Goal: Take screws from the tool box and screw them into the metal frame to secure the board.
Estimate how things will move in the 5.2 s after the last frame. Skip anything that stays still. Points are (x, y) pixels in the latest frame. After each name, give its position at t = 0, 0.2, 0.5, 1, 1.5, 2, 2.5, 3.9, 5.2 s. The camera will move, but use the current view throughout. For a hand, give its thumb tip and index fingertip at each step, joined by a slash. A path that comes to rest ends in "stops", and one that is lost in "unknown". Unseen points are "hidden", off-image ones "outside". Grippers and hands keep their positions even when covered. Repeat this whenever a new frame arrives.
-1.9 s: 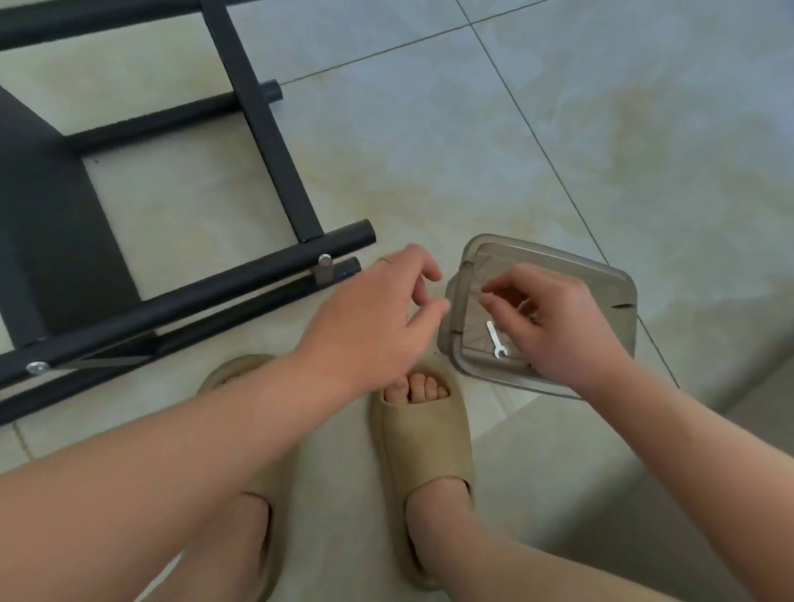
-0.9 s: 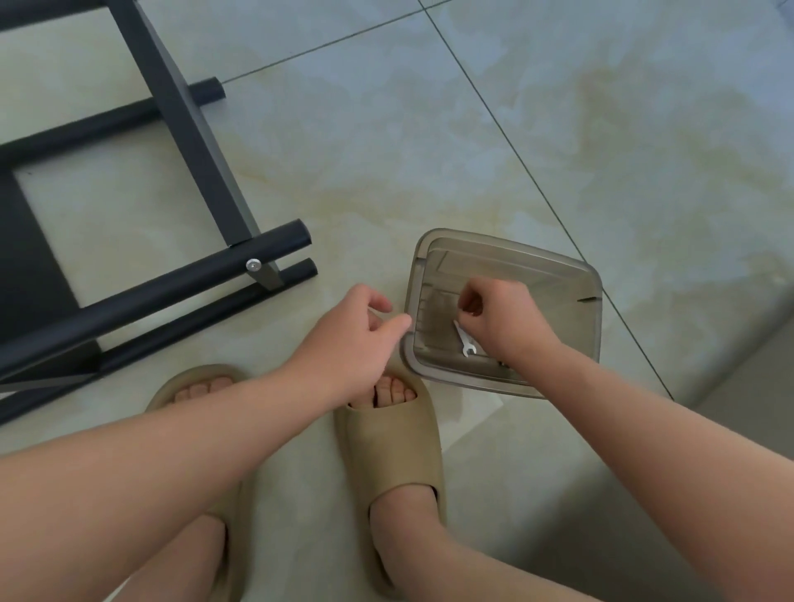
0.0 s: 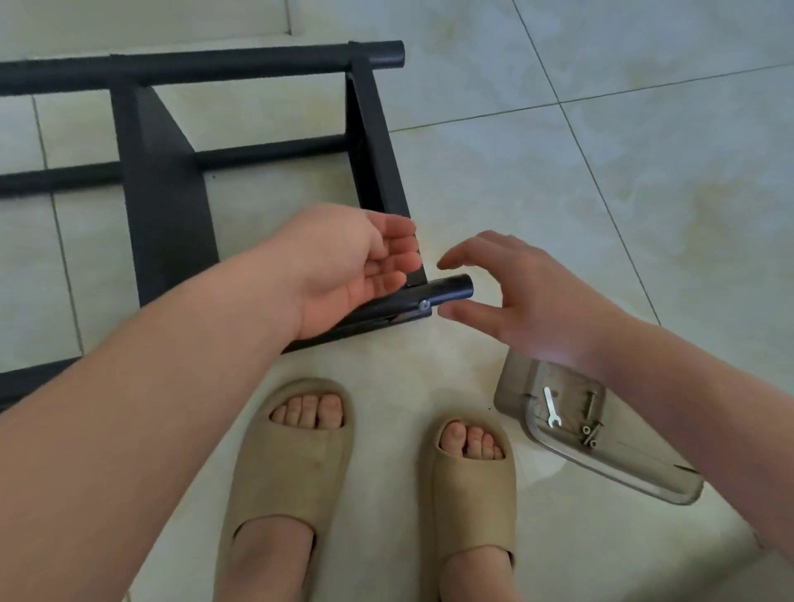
black metal shelf frame: (180, 205) (167, 209) (161, 206) (153, 216) (159, 218) stops
left hand: (373, 257)/(411, 238) (329, 236)/(362, 225) (375, 276)/(401, 279) (385, 290)/(404, 288) (388, 280)/(401, 279) (400, 287)/(400, 286) (399, 283)/(406, 290) stops
right hand: (441, 307)/(440, 271) (417, 318)/(431, 283) (415, 316)/(427, 270) (408, 324)/(353, 175) (408, 321)/(362, 166) (403, 322)/(371, 174) stops

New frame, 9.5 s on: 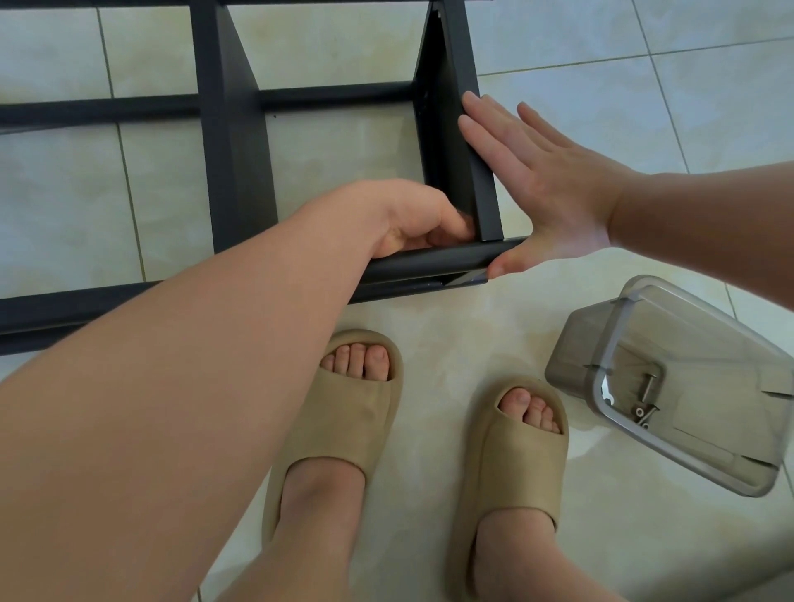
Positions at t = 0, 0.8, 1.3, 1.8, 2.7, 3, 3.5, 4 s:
black metal shelf frame: (236, 146) (236, 146) (239, 140) (248, 135) (245, 133) stops
left hand: (465, 245)/(482, 253) (472, 241)/(478, 255) (466, 242)/(483, 252) (465, 248)/(483, 251) (464, 251)/(483, 244) (474, 248)/(485, 256) (463, 250)/(479, 244) (464, 247)/(479, 238)

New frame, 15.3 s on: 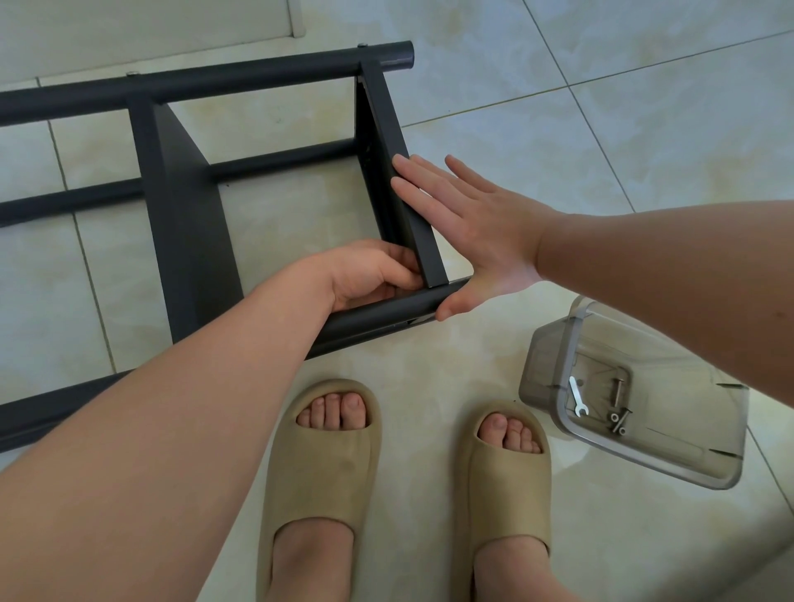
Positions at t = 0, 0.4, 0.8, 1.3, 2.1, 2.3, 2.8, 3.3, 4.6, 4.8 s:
black metal shelf frame: (187, 221) (187, 221) (188, 220) (188, 220) (188, 220) (188, 221) (189, 221) (188, 220) (187, 235) (152, 228)
left hand: (415, 293)/(435, 286) (422, 288)/(434, 291) (417, 292)/(433, 289) (421, 288)/(435, 293) (417, 285)/(432, 277) (422, 288)/(434, 294) (418, 292)/(432, 288) (424, 287)/(440, 293) (402, 319)/(357, 347) (375, 332)/(332, 338)
right hand: (429, 312)/(397, 175) (428, 311)/(397, 175) (427, 312)/(397, 176) (428, 312)/(398, 175) (429, 312)/(397, 175) (428, 312)/(397, 175) (428, 312)/(396, 175) (428, 311)/(397, 174) (431, 308)/(414, 200) (430, 293)/(415, 215)

